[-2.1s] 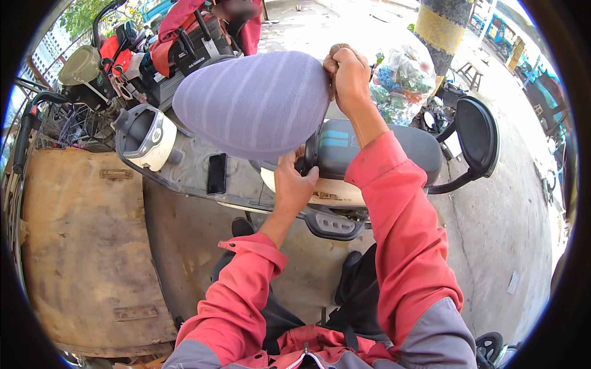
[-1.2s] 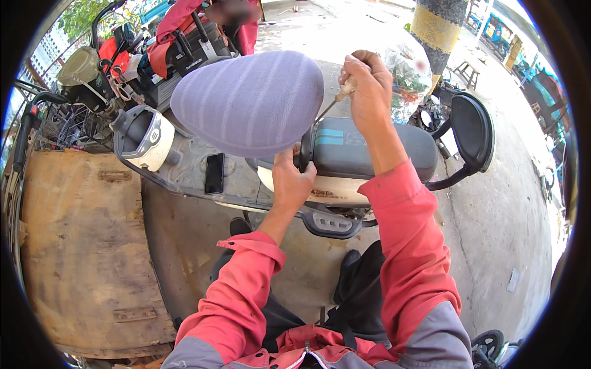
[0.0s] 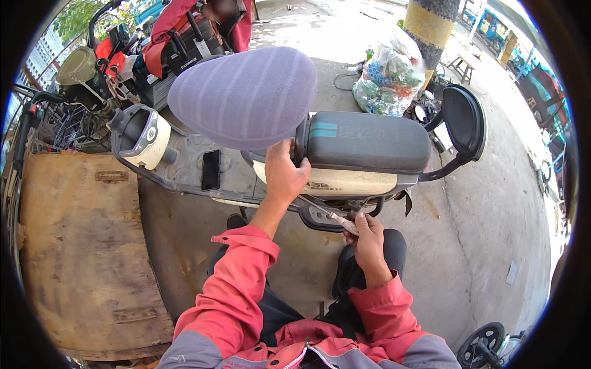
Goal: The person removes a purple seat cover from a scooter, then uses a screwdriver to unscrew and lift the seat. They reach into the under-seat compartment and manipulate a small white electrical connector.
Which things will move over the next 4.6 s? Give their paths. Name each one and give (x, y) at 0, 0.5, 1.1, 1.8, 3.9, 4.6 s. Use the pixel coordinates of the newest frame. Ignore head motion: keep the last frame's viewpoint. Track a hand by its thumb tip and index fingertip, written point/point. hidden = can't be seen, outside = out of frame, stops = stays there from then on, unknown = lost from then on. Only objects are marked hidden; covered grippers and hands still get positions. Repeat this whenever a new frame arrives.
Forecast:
screwdriver with a cream handle: (332, 215) (327, 209) (307, 193) hidden (332, 211) (337, 221)
left hand: (304, 158)/(294, 141) (298, 151)/(288, 139) (298, 146)/(293, 140) (306, 152)/(296, 150) (303, 152)/(290, 128) (303, 159)/(289, 137)
right hand: (359, 212)/(346, 217) (343, 222)/(333, 217) (307, 206)/(304, 198) (305, 183)/(296, 192) (331, 231)/(329, 226) (337, 241)/(336, 236)

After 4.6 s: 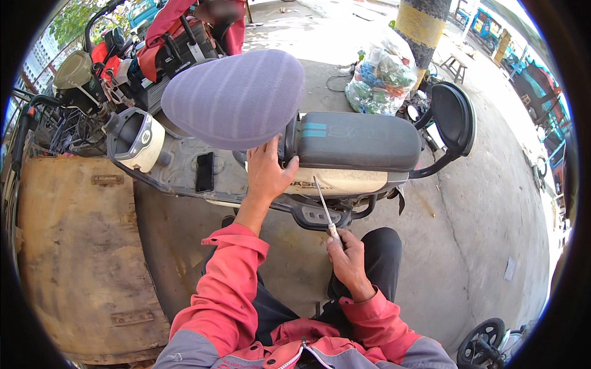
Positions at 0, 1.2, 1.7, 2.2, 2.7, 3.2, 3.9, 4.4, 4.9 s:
screwdriver with a cream handle: (329, 220) (426, 187) (428, 184) (429, 181) (427, 182) (418, 189) (393, 185) (393, 185) (398, 183)
left hand: (294, 159)/(279, 137) (307, 161)/(282, 133) (307, 164)/(280, 134) (304, 164)/(277, 136) (307, 161)/(285, 145) (308, 161)/(285, 146) stops
right hand: (330, 240)/(329, 235) (426, 200)/(419, 201) (430, 203)/(431, 206) (431, 201)/(432, 203) (427, 202)/(423, 203) (424, 205)/(426, 211) (386, 193)/(384, 203) (388, 190)/(383, 199) (395, 190)/(388, 197)

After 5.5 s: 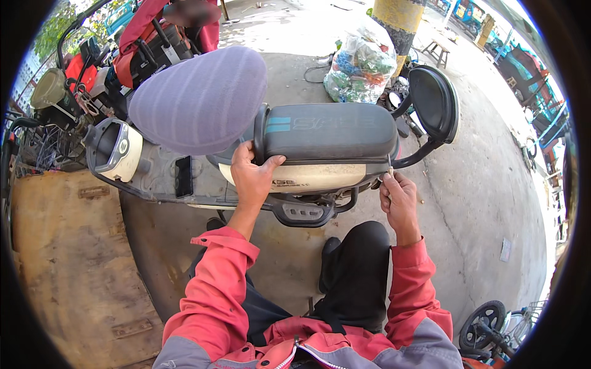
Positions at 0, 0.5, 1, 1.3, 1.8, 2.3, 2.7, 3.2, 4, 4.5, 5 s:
screwdriver with a cream handle: (391, 169) (388, 164) (388, 161) (388, 157) (396, 156) (398, 204) (389, 243) (356, 265) (347, 255) stops
grey seat cushion with teal stripes: (331, 132) (331, 132) (331, 129) (329, 126) (345, 121) (354, 150) (348, 171) (322, 187) (163, 66) (169, 50) (185, 74)
left hand: (284, 157)/(261, 149) (283, 157)/(262, 147) (284, 153)/(263, 145) (281, 152)/(262, 144) (286, 149)/(265, 136) (295, 162)/(259, 135) (308, 199)/(299, 185) (298, 221)/(307, 208) (136, 130)/(131, 86) (143, 110)/(132, 75) (171, 128)/(165, 92)
right hand: (388, 173)/(382, 179) (387, 166)/(380, 176) (388, 161)/(379, 172) (390, 159)/(382, 169) (391, 159)/(387, 172) (390, 207)/(387, 217) (375, 247)/(378, 254) (341, 278)/(352, 281) (337, 273)/(347, 277) stops

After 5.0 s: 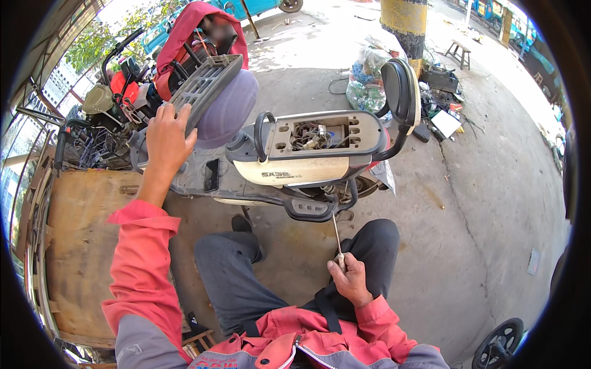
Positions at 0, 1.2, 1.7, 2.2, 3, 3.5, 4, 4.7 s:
screwdriver with a cream handle: (339, 247) (357, 173) (355, 158) (354, 154) (309, 151) (310, 152) (319, 146) (321, 145)
grey seat cushion with teal stripes: (203, 92) (194, 101) stops
white electrical connector with wires: (321, 130) (321, 130) (322, 131) (296, 127) (289, 147) (290, 147) (297, 142) (307, 143)
left hand: (192, 130)/(186, 105) (302, 134)/(303, 127) (326, 137)/(311, 132) (298, 129)/(296, 137) (288, 151)/(292, 148) (287, 152)/(292, 149) (293, 153)/(297, 145) (300, 159)/(302, 148)
right hand: (330, 263)/(337, 267) (336, 189)/(340, 199) (338, 169)/(341, 181) (337, 167)/(340, 180) (299, 173)/(303, 155) (299, 173)/(304, 156) (304, 166)/(308, 154) (306, 161)/(312, 156)

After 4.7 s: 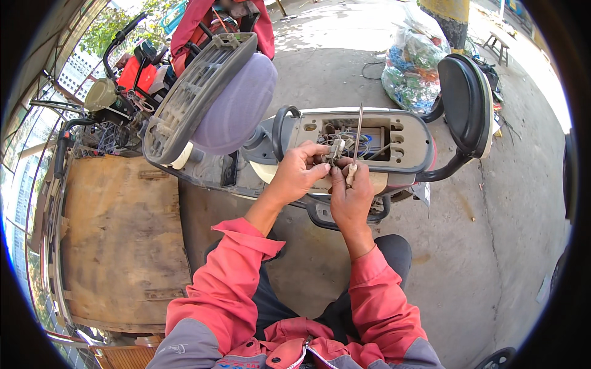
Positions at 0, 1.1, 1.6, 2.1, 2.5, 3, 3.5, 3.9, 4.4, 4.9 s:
screwdriver with a cream handle: (356, 151) (369, 149) (368, 150) (371, 150) (375, 151) (371, 151) (353, 155) (362, 151) (360, 152) (348, 157)
white electrical connector with wires: (338, 147) (338, 145) (342, 147) (345, 147) (345, 147) (341, 147) (333, 144) (314, 142) (310, 144) (308, 143)
left hand: (329, 167)/(332, 152) (327, 162)/(325, 163) (307, 155)/(310, 149) (304, 163)/(308, 156) (307, 169)/(309, 164) (319, 153)/(319, 143) (335, 151)/(325, 138) (315, 144)/(319, 136) (306, 144)/(316, 139) (304, 143)/(313, 137)

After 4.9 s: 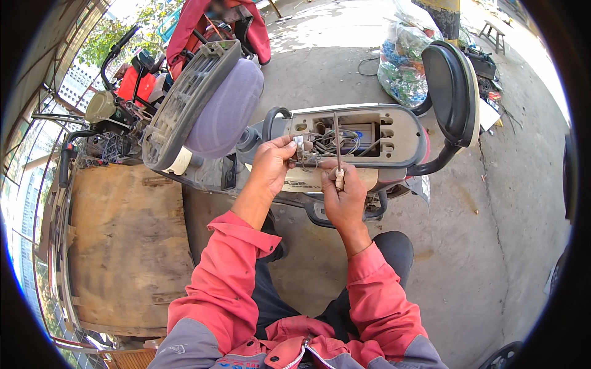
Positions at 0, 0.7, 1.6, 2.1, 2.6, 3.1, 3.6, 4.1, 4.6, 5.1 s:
screwdriver with a cream handle: (338, 155) (318, 160) (317, 158) (320, 157) (326, 154) stops
right hand: (326, 175)/(330, 168) (314, 179)/(318, 171) (314, 179)/(318, 171) (314, 178)/(319, 172) stops

